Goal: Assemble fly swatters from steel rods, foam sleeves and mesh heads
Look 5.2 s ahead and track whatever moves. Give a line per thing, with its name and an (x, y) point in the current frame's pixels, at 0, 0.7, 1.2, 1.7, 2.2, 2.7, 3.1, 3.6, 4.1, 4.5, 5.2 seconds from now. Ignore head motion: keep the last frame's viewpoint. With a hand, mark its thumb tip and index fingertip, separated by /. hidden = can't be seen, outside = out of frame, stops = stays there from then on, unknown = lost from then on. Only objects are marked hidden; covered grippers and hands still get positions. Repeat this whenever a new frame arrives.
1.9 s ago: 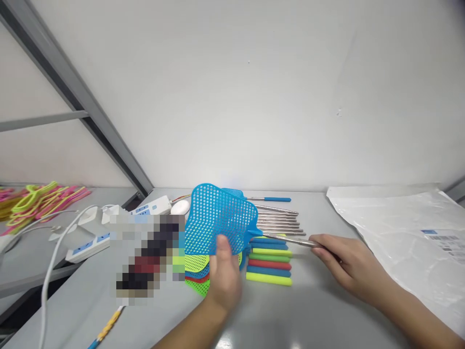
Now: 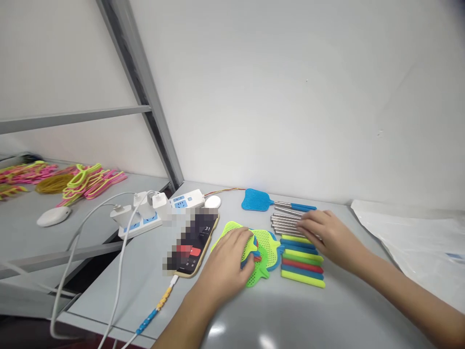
lime foam sleeve: (303, 278) (300, 280) (327, 239) (332, 215) (331, 213) (360, 201) (368, 203) (347, 221) (318, 245) (322, 249) (314, 247)
telescopic steel rod: (303, 212) (303, 212) (303, 212) (303, 212) (302, 213) (317, 207) (361, 256) (331, 242) (282, 212) (303, 217) (302, 225)
blue foam sleeve: (302, 271) (302, 271) (302, 271) hidden hidden hidden (325, 272) (309, 269) stops
left hand: (250, 255)/(256, 234) (255, 252)/(259, 247) (293, 232)/(290, 234) (333, 301)/(319, 284) (327, 276)/(323, 264) (339, 286)/(328, 261) (348, 270)/(332, 235) (328, 231)/(327, 245) (287, 207)/(292, 217) (321, 228)/(319, 234) (298, 216)/(302, 227)
right hand: (303, 230)/(298, 230) (303, 284)/(302, 282) (329, 242)/(327, 244) (324, 216)/(323, 221) (325, 217)/(328, 224) (344, 200)/(342, 202) (352, 203)/(349, 202) (339, 218)/(327, 217) (307, 241)/(319, 255) (312, 244)/(308, 255) (305, 245)/(309, 257)

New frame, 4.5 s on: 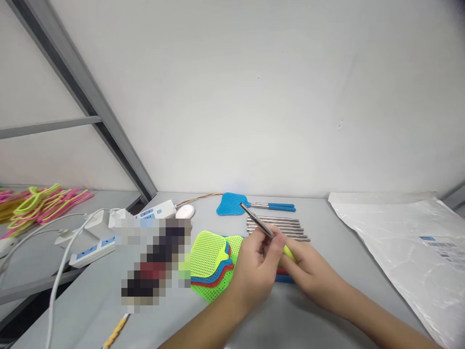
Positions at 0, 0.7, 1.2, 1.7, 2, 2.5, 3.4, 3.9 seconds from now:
lime foam sleeve: (289, 253) (283, 252) (285, 249) (290, 249) (289, 256) (292, 289) (297, 261) (294, 262)
telescopic steel rod: (260, 223) (260, 231) (268, 226) (265, 234) (263, 246) (261, 285) (268, 257) (267, 266)
lime mesh swatter head: (209, 253) (209, 253) (209, 253) (209, 253) (207, 260) (211, 262) (207, 312) (213, 297)
left hand: (279, 233)/(281, 238) (256, 223)/(264, 233) (269, 220)/(274, 229) (227, 229)/(227, 231) (221, 258)/(224, 247) (228, 263)/(228, 263) (241, 280)/(242, 282) (246, 275)/(245, 277)
right hand: (275, 251)/(273, 263) (269, 253)/(274, 265) (273, 248)/(280, 260) (277, 247)/(292, 260) (277, 257)/(288, 267) (285, 290)/(301, 306) (286, 263)/(293, 274) (284, 266)/(285, 274)

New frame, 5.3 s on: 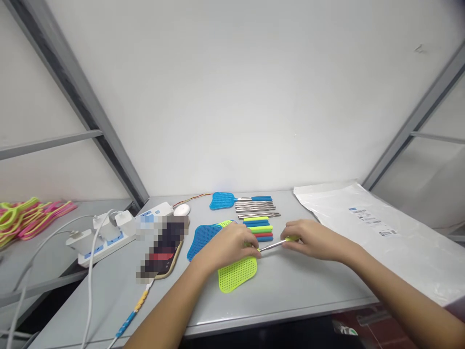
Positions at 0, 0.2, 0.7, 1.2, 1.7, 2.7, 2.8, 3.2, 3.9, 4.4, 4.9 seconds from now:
lime foam sleeve: (291, 238) (312, 254) (312, 255) (318, 255) (325, 254) (324, 269) (323, 263) (304, 257) (303, 260) (297, 260) (329, 294)
telescopic steel rod: (272, 246) (290, 256) (292, 259) (292, 258) (293, 259) (294, 266) (293, 262) (282, 259) (283, 247) (274, 247) (253, 258)
lime mesh swatter head: (237, 270) (255, 266) (262, 269) (262, 269) (263, 266) (258, 266) (255, 264) (241, 262) (244, 224) (219, 220) (192, 233)
left hand: (262, 255)/(257, 254) (281, 264)/(277, 261) (285, 294)/(280, 258) (282, 290)/(277, 260) (282, 283)/(278, 255) (255, 258)/(256, 250) (253, 256)/(255, 248) (237, 254)/(242, 244) (271, 239)/(278, 239) (253, 236)/(261, 233) (238, 252)/(245, 246)
right hand: (285, 246)/(283, 246) (302, 257)/(301, 258) (304, 261)/(296, 248) (302, 270)/(297, 245) (296, 277)/(295, 246) (314, 270)/(305, 266) (311, 265)/(305, 264) (301, 262)/(296, 259) (301, 264)/(298, 257) (297, 266)/(292, 262) (265, 266)/(264, 265)

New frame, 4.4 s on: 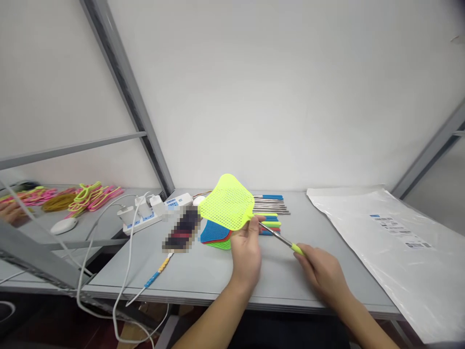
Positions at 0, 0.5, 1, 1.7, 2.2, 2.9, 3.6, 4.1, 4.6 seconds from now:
lime foam sleeve: (299, 251) (323, 278) (329, 249) (338, 250) (350, 251) (352, 255) (352, 253) (364, 257) (368, 253)
telescopic steel rod: (276, 234) (254, 239) (272, 246) (268, 249) (255, 244) (260, 243) (257, 236) (250, 227) (245, 221)
lime mesh swatter head: (227, 203) (206, 209) (212, 244) (172, 243) (137, 232) (123, 224) (127, 210) (134, 195) (124, 183)
left hand: (255, 218)/(263, 218) (242, 231)/(249, 229) (248, 244)/(249, 241) (242, 243)/(250, 244) (213, 236)/(224, 241) (242, 236)/(255, 241) (253, 229)/(265, 235) (258, 223)/(266, 227) (243, 215)/(254, 221)
right hand: (299, 256)/(294, 252) (265, 247)/(264, 247) (278, 249)/(276, 250) (289, 250)/(286, 251) (304, 250)/(301, 251) (305, 252)/(302, 249) (303, 245)/(299, 246) (310, 244)/(307, 244) (318, 243)/(315, 242)

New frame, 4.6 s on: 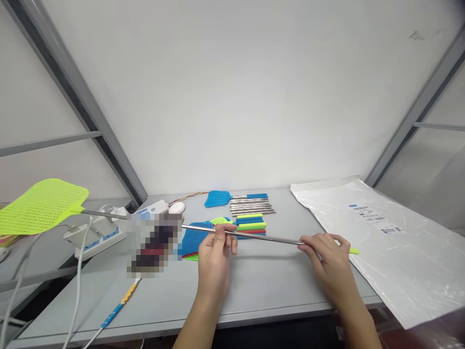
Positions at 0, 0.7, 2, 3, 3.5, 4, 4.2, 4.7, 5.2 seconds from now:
lime foam sleeve: (353, 251) (352, 249) (312, 245) hidden hidden hidden (323, 234) (325, 212) (314, 217)
telescopic steel rod: (225, 231) (219, 230) (192, 221) (190, 220) (215, 214) (208, 215) (200, 205) (218, 200) (213, 203)
lime mesh swatter head: (41, 206) (4, 208) outside (11, 180) (80, 174) (56, 176) (62, 156) (110, 167) (103, 174)
left hand: (220, 226)/(234, 230) (205, 223)/(221, 227) (233, 219)/(244, 226) (203, 216)/(213, 219) (218, 212)/(227, 215) (199, 204)/(212, 206) (190, 194)/(198, 198) (218, 194)/(223, 198) (194, 191)/(205, 192)
right hand: (304, 245)/(301, 244) (296, 241)/(293, 240) (298, 242)/(297, 239) (306, 243)/(301, 235) unknown

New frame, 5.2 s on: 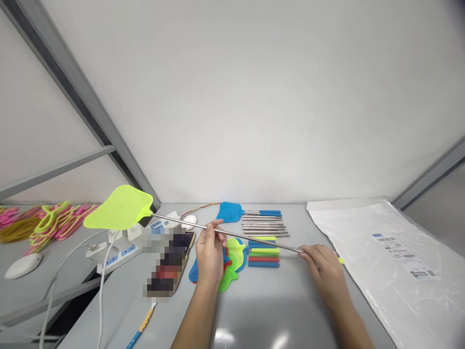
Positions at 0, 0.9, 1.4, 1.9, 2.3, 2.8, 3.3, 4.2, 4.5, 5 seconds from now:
lime foam sleeve: (340, 260) (337, 257) (335, 256) (333, 265) (334, 252) (338, 256) (271, 265) (275, 258) (273, 258) (267, 224)
telescopic steel rod: (229, 233) (241, 238) (266, 242) (262, 248) (264, 244) (260, 244) (237, 235) (266, 244) (255, 238) (249, 222)
lime mesh swatter head: (120, 208) (155, 217) (203, 225) (199, 232) (202, 235) (198, 235) (186, 189) (246, 208) (229, 211) (220, 220)
left hand: (211, 224)/(221, 221) (189, 225)/(199, 226) (241, 233)/(247, 234) (214, 231)/(210, 227) (216, 233)/(224, 231) (213, 231)/(223, 232) (195, 193)/(206, 196) (252, 214)/(270, 225) (237, 220)/(251, 222) (211, 214)/(212, 210)
right hand: (303, 255)/(300, 251) (304, 255)/(302, 251) (298, 252)/(297, 249) (294, 259)/(292, 256) (287, 247)/(289, 246) (283, 246)/(289, 254) (267, 266)/(263, 270) (272, 261)/(275, 279) (267, 256)/(266, 258) (268, 225)/(265, 226)

